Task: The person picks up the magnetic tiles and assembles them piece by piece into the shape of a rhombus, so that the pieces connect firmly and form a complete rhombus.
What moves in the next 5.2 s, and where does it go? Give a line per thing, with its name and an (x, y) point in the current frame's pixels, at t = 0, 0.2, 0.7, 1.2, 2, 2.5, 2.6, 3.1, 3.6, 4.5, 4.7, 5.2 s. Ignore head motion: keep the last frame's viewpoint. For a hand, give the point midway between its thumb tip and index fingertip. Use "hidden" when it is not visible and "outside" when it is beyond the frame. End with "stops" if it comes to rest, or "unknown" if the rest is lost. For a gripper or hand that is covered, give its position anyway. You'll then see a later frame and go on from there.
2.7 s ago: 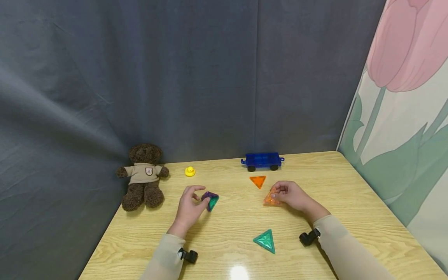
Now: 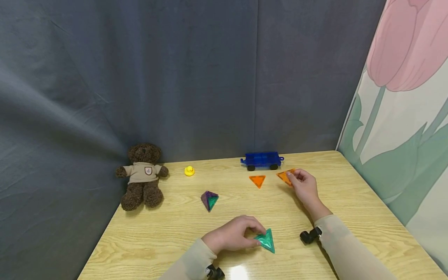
green triangular magnetic tile: (266, 240) (266, 240) (266, 240) (263, 233) (257, 220) (254, 216) (254, 215) stops
orange triangular magnetic tile: (286, 177) (286, 176) (286, 177) (285, 178) (279, 180) (276, 182) (275, 183) (271, 185) (266, 186) (256, 194) (256, 195) (254, 200)
left hand: (269, 239) (269, 240) (271, 244) (266, 239) (260, 229) (256, 225) stops
right hand: (294, 175) (294, 175) (294, 176) (292, 176) (285, 181) (283, 185) (282, 186) (277, 188) (274, 189) (266, 195) (265, 196) (264, 202)

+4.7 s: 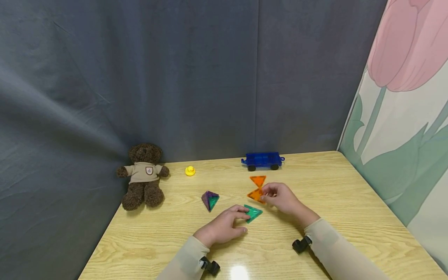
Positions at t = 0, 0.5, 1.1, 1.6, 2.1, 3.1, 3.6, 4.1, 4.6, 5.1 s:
orange triangular magnetic tile: (256, 195) (255, 200) (253, 203) (252, 203) (252, 203) (253, 204) (249, 203) stops
right hand: (266, 196) (264, 202) (262, 205) (262, 207) (261, 208) (261, 201) (267, 192) (271, 181) (268, 181) (267, 180)

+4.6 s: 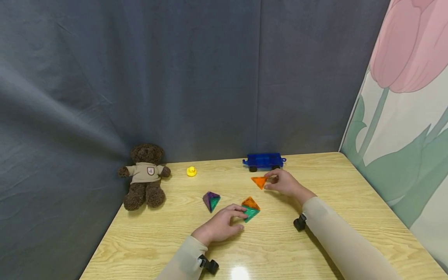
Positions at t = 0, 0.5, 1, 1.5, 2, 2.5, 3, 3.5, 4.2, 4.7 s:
orange triangular magnetic tile: (260, 181) (260, 182) (259, 181) (259, 181) (261, 182) (266, 187) (268, 192) (270, 194) (274, 190) (273, 191)
right hand: (269, 182) (268, 181) (266, 182) (265, 183) (266, 185) (271, 192) (274, 196) (277, 196) (279, 186) (282, 190)

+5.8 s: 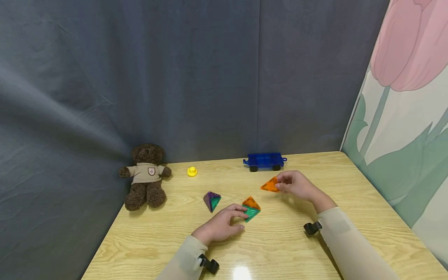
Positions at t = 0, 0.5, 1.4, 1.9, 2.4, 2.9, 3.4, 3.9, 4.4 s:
orange triangular magnetic tile: (272, 185) (269, 188) (262, 199) (257, 209) (256, 210) (255, 211) stops
right hand: (281, 185) (279, 187) (270, 198) (265, 206) (264, 208) (261, 208) stops

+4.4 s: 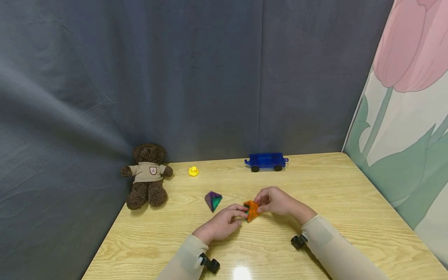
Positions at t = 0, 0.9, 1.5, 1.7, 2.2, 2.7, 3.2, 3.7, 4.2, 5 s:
purple and green magnetic tile pyramid: (214, 201) (214, 201) (214, 201) (214, 201) (214, 201) (214, 201) (214, 201) (213, 201) (216, 202) (227, 205)
green triangular magnetic tile: (248, 212) (248, 212) (251, 209) (253, 206) (257, 201) (261, 198) (263, 197) (263, 197) (262, 199) (255, 205)
orange triangular magnetic tile: (248, 203) (248, 203) (251, 200) (254, 198) (259, 193) (263, 191) (265, 189) (265, 189) (263, 191) (257, 197)
orange triangular magnetic tile: (253, 211) (253, 211) (257, 208) (259, 205) (263, 202) (267, 199) (269, 197) (269, 197) (267, 199) (261, 205)
left hand: (251, 219) (252, 220) (251, 213) (250, 208) (234, 193) (219, 188) (216, 193) (216, 197) (219, 200) (229, 204)
right hand: (261, 209) (262, 209) (266, 205) (268, 203) (272, 199) (276, 197) (278, 196) (279, 196) (277, 198) (271, 203)

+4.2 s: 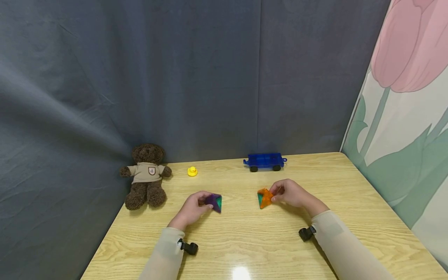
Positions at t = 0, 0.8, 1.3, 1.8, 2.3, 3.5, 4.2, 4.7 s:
purple and green magnetic tile pyramid: (215, 202) (226, 205) (230, 206) (234, 207) (236, 208) stops
green triangular magnetic tile: (260, 199) (254, 204) (251, 207) (249, 208) (248, 208) (247, 208) stops
orange triangular magnetic tile: (262, 191) (255, 197) (253, 199) (251, 200) stops
orange triangular magnetic tile: (266, 199) (260, 205) (257, 207) (255, 208) (254, 208) (252, 209) stops
left hand: (218, 200) (228, 204) (233, 204) (236, 205) (239, 206) stops
right hand: (276, 198) (270, 203) (267, 205) (266, 207) (265, 208) (263, 208) stops

